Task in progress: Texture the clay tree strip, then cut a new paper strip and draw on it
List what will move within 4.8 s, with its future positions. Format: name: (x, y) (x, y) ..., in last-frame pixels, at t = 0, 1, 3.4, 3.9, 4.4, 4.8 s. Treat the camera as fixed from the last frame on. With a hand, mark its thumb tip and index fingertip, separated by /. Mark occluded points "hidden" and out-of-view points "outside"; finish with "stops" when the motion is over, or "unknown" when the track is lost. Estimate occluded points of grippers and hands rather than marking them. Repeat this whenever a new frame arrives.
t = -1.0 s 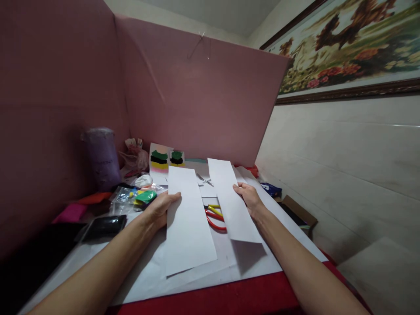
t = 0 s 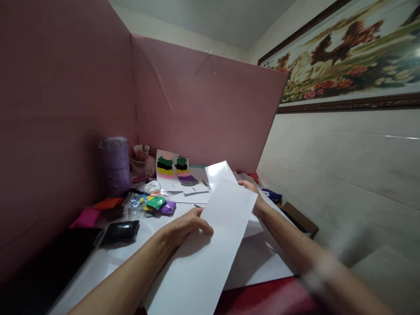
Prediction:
white paper strip: (207, 254) (219, 229) hidden hidden (249, 222) (245, 222)
white paper strip: (223, 179) (198, 172) stops
red and yellow scissors: (220, 222) (220, 222) (221, 176) (225, 177) stops
left hand: (210, 233)/(220, 220) (208, 237)/(217, 228) unknown

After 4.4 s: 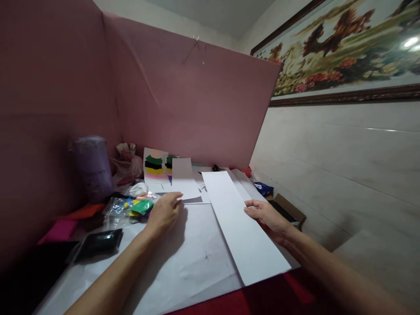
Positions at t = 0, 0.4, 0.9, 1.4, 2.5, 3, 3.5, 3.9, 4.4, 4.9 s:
white paper strip: (240, 223) (236, 224) (236, 229) (228, 231) (213, 253) (213, 259) (213, 259) (213, 259) (214, 256) (211, 252)
right hand: (242, 211)/(242, 208) (241, 211)/(241, 209) (240, 212)/(240, 211) (233, 211)/(236, 212) (217, 219)/(212, 214) (202, 216)/(203, 201) (223, 250)/(217, 229) (225, 241)/(220, 239) (214, 219)/(215, 214) (214, 215)/(218, 218)

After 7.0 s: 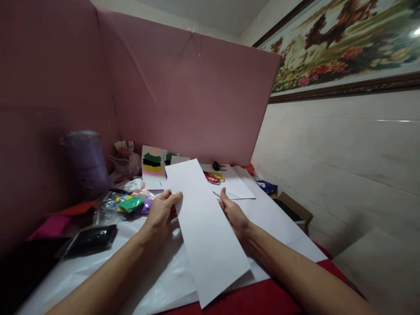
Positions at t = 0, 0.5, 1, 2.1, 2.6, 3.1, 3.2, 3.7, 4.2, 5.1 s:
white paper strip: (203, 227) (203, 228) (200, 227) (180, 224) (171, 241) (193, 238) (191, 240) (201, 234) (207, 235) (211, 237)
left hand: (187, 194)/(182, 194) (189, 192)/(188, 195) (193, 198)/(191, 197) (191, 185)/(202, 189) unknown
right hand: (218, 187)/(210, 205) (213, 195)/(219, 204) (213, 194)/(216, 203) (199, 226)/(194, 208) (203, 205)/(208, 198) (218, 196)/(219, 191) (216, 198)/(217, 191) (208, 201)/(210, 193) (211, 199)/(214, 193) (211, 199)/(215, 193)

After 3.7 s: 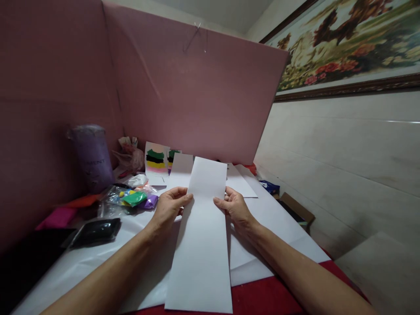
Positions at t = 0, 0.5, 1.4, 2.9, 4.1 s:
white paper strip: (203, 229) (209, 231) (212, 233) (209, 248) (205, 243)
left hand: (197, 194)/(191, 195) (196, 194)/(188, 200) (201, 198)/(187, 211) (186, 204)/(181, 218) (208, 224)/(207, 207)
right hand: (211, 198)/(213, 189) (214, 196)/(217, 190) (214, 196)/(217, 190) (213, 206)/(213, 201) (220, 191)/(219, 195)

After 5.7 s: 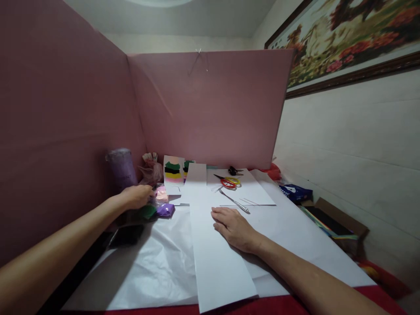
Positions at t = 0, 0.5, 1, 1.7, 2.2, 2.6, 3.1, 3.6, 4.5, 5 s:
black pen: hidden hidden hidden hidden (225, 188) (237, 202) (241, 203) (249, 196) (216, 180) (216, 192)
right hand: (216, 225)/(209, 220) (215, 224)/(208, 220) (215, 224)/(208, 219) (215, 223)/(210, 219) (218, 205)/(212, 202) (228, 194)/(226, 207) (243, 190)/(244, 201) (246, 185)/(241, 197) (208, 180)/(211, 183) (208, 192)/(209, 195)

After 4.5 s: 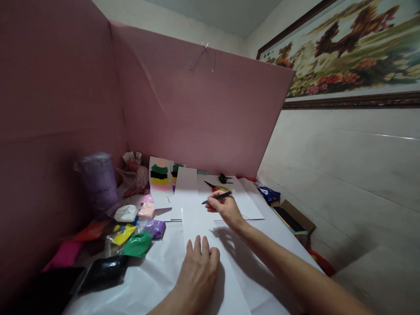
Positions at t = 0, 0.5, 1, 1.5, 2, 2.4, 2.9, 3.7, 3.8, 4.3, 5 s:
black pen: (217, 198) (212, 207) (212, 204) (211, 212) (210, 213) (210, 213) (210, 214) (210, 215) stops
left hand: (208, 260)/(212, 252) (208, 262)/(211, 254) (209, 262)/(211, 253) (208, 260)/(210, 253) (206, 259)/(210, 253) (208, 260)/(211, 253) (206, 261)/(210, 254) (206, 259)/(210, 253) (206, 259)/(210, 253) (206, 257)/(210, 252) (193, 249)/(198, 251)
right hand: (208, 198)/(211, 201) (204, 208)/(205, 211) (204, 207)/(207, 209) (203, 212)/(204, 215) (203, 213)/(203, 216) (203, 213)/(203, 216) (202, 214)/(202, 218) stops

